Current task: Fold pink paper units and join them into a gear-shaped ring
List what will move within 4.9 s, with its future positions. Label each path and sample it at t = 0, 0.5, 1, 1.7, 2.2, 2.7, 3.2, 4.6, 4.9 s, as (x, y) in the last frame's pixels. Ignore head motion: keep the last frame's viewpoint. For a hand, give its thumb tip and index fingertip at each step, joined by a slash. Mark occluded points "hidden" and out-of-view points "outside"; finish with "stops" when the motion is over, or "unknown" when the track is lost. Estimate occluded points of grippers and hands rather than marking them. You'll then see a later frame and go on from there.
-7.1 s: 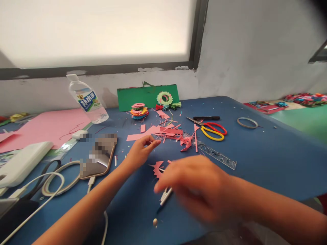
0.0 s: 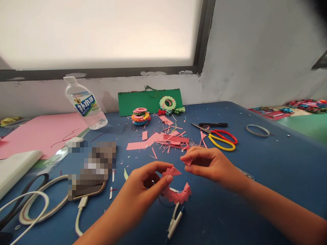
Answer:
pink gear-shaped paper ring: (176, 187) (177, 185) (179, 190) (182, 187) (181, 188) (179, 182) (185, 183) stops
folded pink paper unit: (188, 161) (179, 169) (177, 174) (178, 170) (180, 171) (185, 188) (190, 204) (188, 199) (189, 200)
left hand: (173, 176)/(173, 171) (173, 179)/(174, 170) (177, 180)/(178, 178) (174, 176)/(181, 168) (173, 182)/(186, 172) (167, 198)/(183, 190) (176, 210)/(189, 201) (172, 203)/(183, 201) (172, 201)/(184, 201)
right hand: (186, 169)/(180, 162) (181, 174)/(181, 168) (179, 177)/(180, 177) (183, 173)/(181, 170) (181, 179)/(178, 172) (189, 193)/(178, 193) (203, 209)/(184, 206) (198, 201)/(189, 196) (201, 202)/(191, 202)

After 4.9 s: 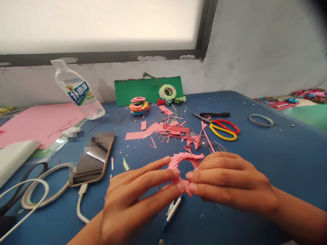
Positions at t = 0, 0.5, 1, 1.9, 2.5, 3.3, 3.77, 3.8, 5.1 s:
pink gear-shaped paper ring: (185, 170) (172, 192) (172, 183) (170, 180) (168, 181) (179, 191) (177, 184) (177, 184) (172, 174)
folded pink paper unit: (188, 189) (179, 206) (177, 202) (176, 197) (175, 200) (185, 207) (186, 200) (187, 200) (177, 194)
left hand: (170, 189)/(182, 189) (168, 211)/(175, 212) (168, 206)/(169, 215) (170, 197)/(171, 206) (168, 201)/(168, 207) (175, 205)/(180, 217) (170, 209)/(182, 205) (171, 206)/(182, 205) (171, 194)/(174, 201)
right hand: (201, 191)/(190, 190) (192, 202)/(181, 200) (184, 201)/(180, 202) (184, 195)/(181, 198) (182, 195)/(175, 198) (188, 208)/(188, 210) (194, 198)/(191, 197) (195, 197)/(190, 197) (182, 194)/(180, 197)

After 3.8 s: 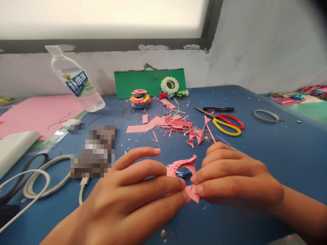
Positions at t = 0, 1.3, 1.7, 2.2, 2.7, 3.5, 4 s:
pink gear-shaped paper ring: (183, 177) (176, 167) (176, 168) (179, 169) (184, 165) (169, 142) (162, 137)
drawing compass with blue and white pen: (183, 174) (183, 174) (183, 174) (183, 174) (183, 174) (181, 183) (258, 121)
folded pink paper unit: (194, 194) (182, 187) (182, 185) (184, 184) (192, 173) (173, 150) (169, 147)
left hand: (177, 200)/(188, 199) (175, 187)/(178, 194) (175, 187)/(180, 194) (174, 184)/(179, 192) (171, 179)/(181, 180) (155, 153)/(160, 154) (148, 147)/(158, 150)
right hand: (203, 191)/(197, 191) (187, 187)/(184, 190) (191, 185)/(186, 189) (193, 195)/(188, 185) (224, 124)/(218, 126) (186, 161)/(178, 164) (243, 128)/(231, 141)

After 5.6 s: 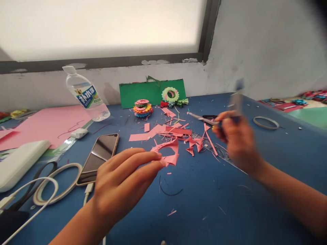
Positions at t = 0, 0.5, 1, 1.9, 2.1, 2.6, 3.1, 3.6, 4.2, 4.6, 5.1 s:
pink gear-shaped paper ring: (166, 152) (168, 158) (172, 164) (183, 181) (184, 182) (170, 174) (169, 179) (174, 175) (177, 180) (177, 181) (179, 184)
drawing compass with blue and white pen: (228, 116) (182, 157) stops
folded pink paper unit: (173, 160) (180, 168) (182, 180) hidden hidden hidden hidden hidden hidden hidden hidden
folded pink paper unit: (191, 151) (191, 151) (191, 151) (191, 151) (191, 151) (191, 151) (191, 151) (191, 154) (189, 162) (182, 166) (183, 167)
left hand: (156, 164)/(163, 166) (162, 177)/(174, 179) (173, 191)/(183, 192) (173, 174)/(182, 174) (178, 175)/(186, 176) (169, 159)/(169, 162) (170, 156)/(168, 157) (172, 160)/(171, 156) (175, 166)/(176, 161) (176, 170)/(182, 164) (179, 177)/(189, 168)
right hand: (222, 124)/(216, 127) (189, 156)/(181, 148) (182, 178)/(180, 174) (185, 170)/(181, 173) (186, 170)/(182, 175) (194, 138)/(191, 138) (191, 153)/(189, 152) (193, 157)/(189, 155) (189, 164)/(185, 158) (186, 170)/(180, 167) (183, 171)/(182, 168)

